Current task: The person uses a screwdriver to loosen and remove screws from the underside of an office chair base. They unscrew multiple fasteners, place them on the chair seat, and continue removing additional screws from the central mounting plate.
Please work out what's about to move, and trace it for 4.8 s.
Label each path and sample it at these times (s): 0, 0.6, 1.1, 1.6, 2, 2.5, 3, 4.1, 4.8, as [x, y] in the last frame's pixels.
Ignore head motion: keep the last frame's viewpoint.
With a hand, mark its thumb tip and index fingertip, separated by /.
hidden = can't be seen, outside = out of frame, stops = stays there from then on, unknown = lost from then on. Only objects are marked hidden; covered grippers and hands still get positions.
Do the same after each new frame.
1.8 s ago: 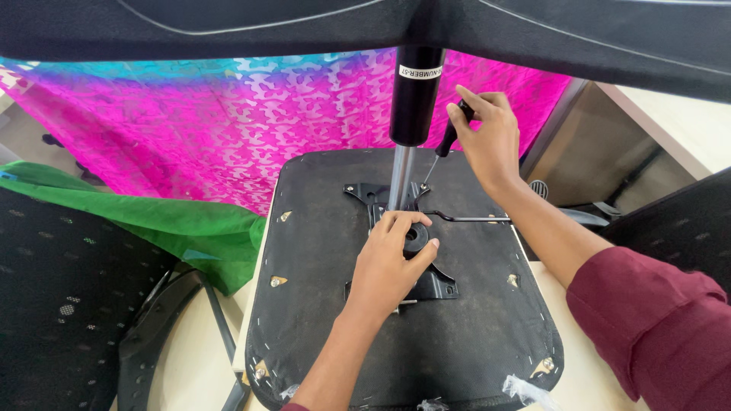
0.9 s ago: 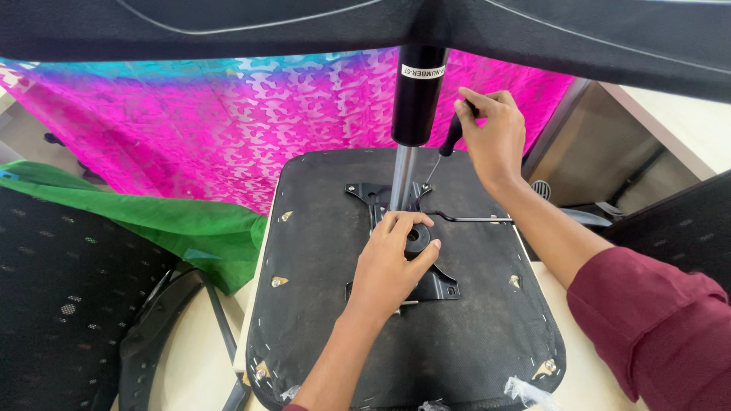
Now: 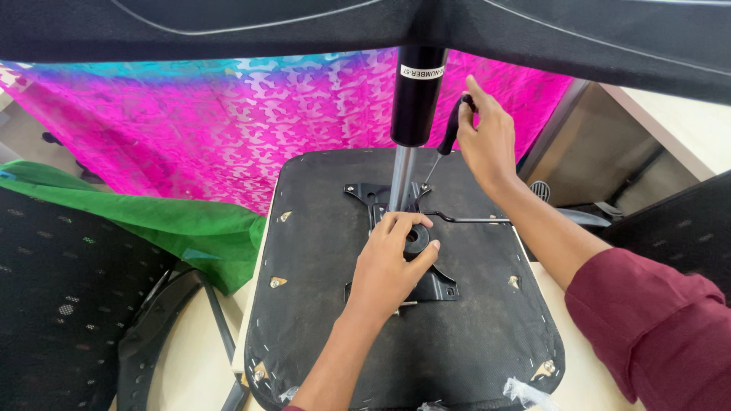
right hand: [460, 101]/[463, 73] [456, 108]/[462, 90] [459, 97]/[464, 73] [455, 107]/[464, 84] [455, 107]/[467, 86] [457, 106]/[463, 84] [459, 96]/[466, 69] [459, 96]/[462, 75] [455, 107]/[461, 88]

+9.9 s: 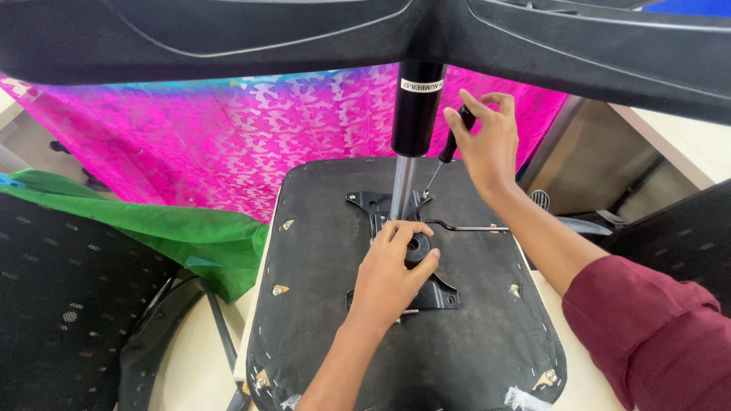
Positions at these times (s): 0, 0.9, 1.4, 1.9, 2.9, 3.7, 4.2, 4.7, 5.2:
right hand: [453, 113]/[467, 91] [457, 114]/[465, 97] [470, 104]/[476, 82] [468, 103]/[475, 81] [467, 115]/[475, 100] [464, 112]/[473, 97] [457, 114]/[469, 99] [465, 108]/[469, 87] [466, 106]/[476, 81]

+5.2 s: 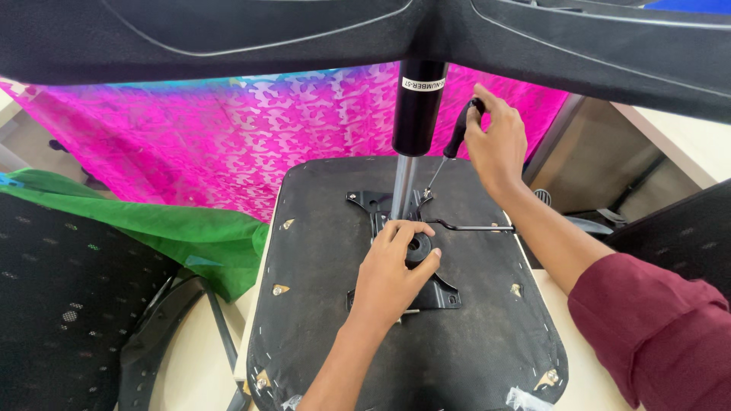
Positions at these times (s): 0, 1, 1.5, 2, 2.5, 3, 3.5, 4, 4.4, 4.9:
right hand: [467, 105]/[478, 80] [460, 111]/[466, 98] [468, 105]/[476, 80] [470, 101]/[476, 79] [464, 104]/[467, 81] [459, 107]/[469, 86] [459, 114]/[472, 97] [465, 108]/[469, 88] [467, 108]/[474, 86] [463, 109]/[467, 85]

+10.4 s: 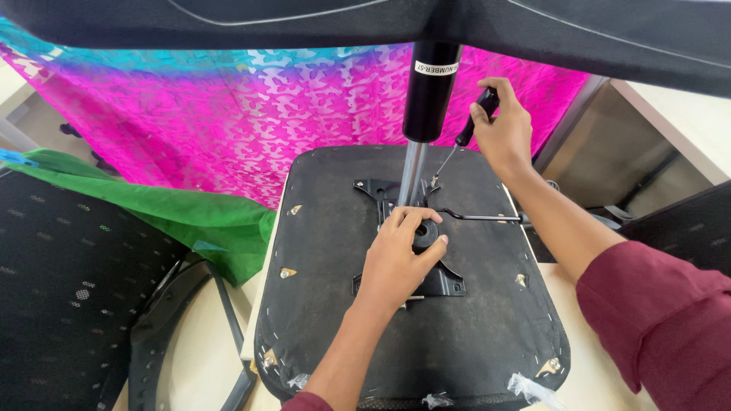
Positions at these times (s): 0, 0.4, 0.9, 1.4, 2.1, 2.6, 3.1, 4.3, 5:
black-handled screwdriver: [466, 132] [502, 133] [460, 186] [359, 200] [412, 208] [415, 205] [416, 206] [383, 238] [381, 216]
silver screw: [434, 182] [434, 181] [434, 181] [434, 181] hidden hidden hidden [417, 298] [426, 301]
left hand: [444, 242]/[436, 221] [446, 242]/[437, 220] [438, 207]/[435, 194] [331, 194]/[355, 187] [436, 232]/[425, 210] [429, 226]/[424, 210] [429, 227]/[425, 216] [392, 218]/[373, 180] [354, 218]/[357, 207]
right hand: [473, 106]/[485, 83] [531, 105]/[552, 84] [520, 159]/[523, 153] [398, 214]/[403, 196] [437, 167]/[438, 156] [434, 185]/[439, 180] [440, 170]/[447, 174] [433, 299]/[432, 268] [381, 246]/[389, 202]

